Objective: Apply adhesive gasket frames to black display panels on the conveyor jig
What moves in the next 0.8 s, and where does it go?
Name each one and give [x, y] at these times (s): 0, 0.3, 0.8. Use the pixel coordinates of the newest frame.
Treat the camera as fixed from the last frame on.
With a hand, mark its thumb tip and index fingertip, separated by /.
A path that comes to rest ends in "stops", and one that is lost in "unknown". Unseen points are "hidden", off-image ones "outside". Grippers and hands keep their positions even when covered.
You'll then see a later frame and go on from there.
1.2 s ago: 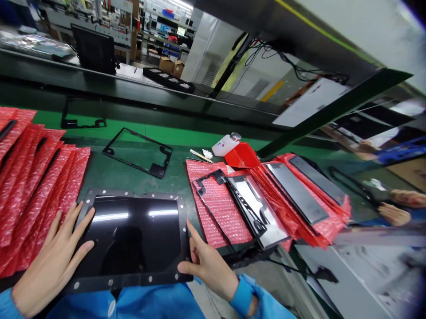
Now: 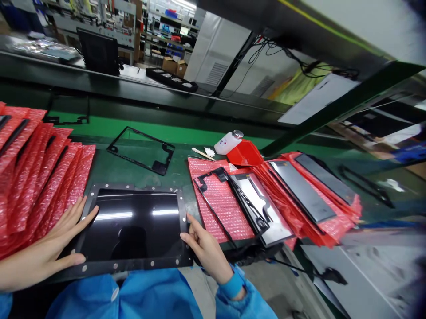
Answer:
left hand: [83, 247]/[94, 212] [90, 246]/[94, 212] [79, 236]/[88, 211]
right hand: [185, 231]/[186, 212] [178, 215]/[180, 195] [153, 192]/[138, 183]

